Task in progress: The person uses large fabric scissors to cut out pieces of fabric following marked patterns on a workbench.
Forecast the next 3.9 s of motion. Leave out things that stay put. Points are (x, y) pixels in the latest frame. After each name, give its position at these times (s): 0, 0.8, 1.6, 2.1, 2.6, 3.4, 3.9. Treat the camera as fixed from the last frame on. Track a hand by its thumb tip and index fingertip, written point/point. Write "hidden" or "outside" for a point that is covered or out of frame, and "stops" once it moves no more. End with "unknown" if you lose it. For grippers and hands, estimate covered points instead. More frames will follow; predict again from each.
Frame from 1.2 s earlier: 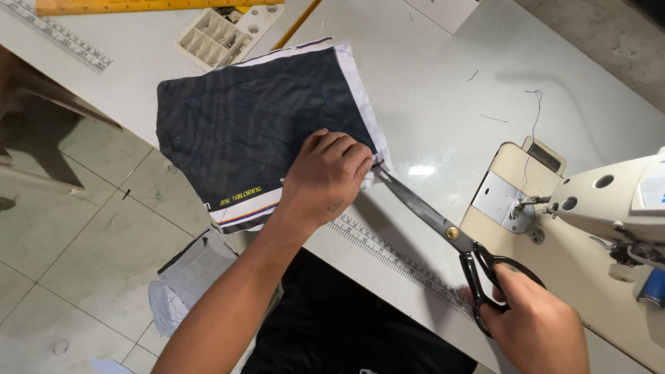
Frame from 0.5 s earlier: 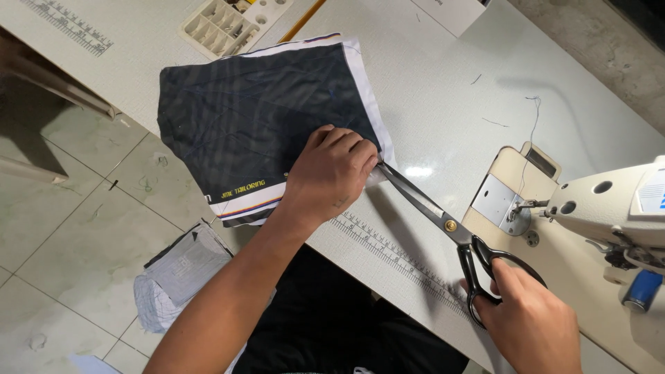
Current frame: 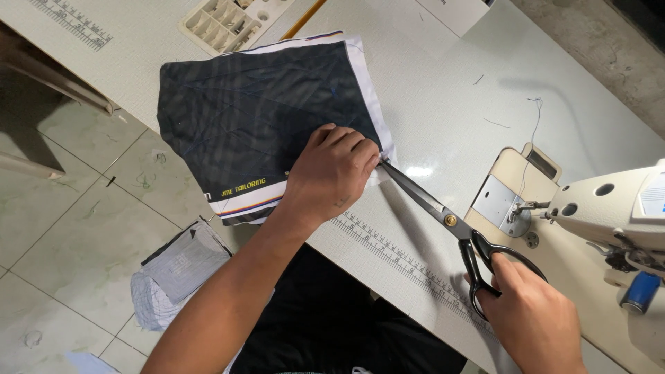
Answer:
large black-handled fabric scissors: (455, 225) (464, 229) (466, 228) (459, 279) (452, 245) (448, 231) (451, 234)
black fabric piece with white striped trim: (271, 127) (287, 124) (291, 123) (313, 168) (318, 168) stops
left hand: (374, 155)/(368, 162) (365, 205)/(356, 213) (366, 180)/(378, 149) (389, 194)/(386, 162) (390, 200)/(387, 161) stops
right hand: (479, 286)/(501, 285) (486, 293)/(504, 292) (478, 289)/(493, 286) (464, 335)/(476, 341) (431, 306)/(467, 314) (428, 291)/(467, 297) (433, 293)/(475, 301)

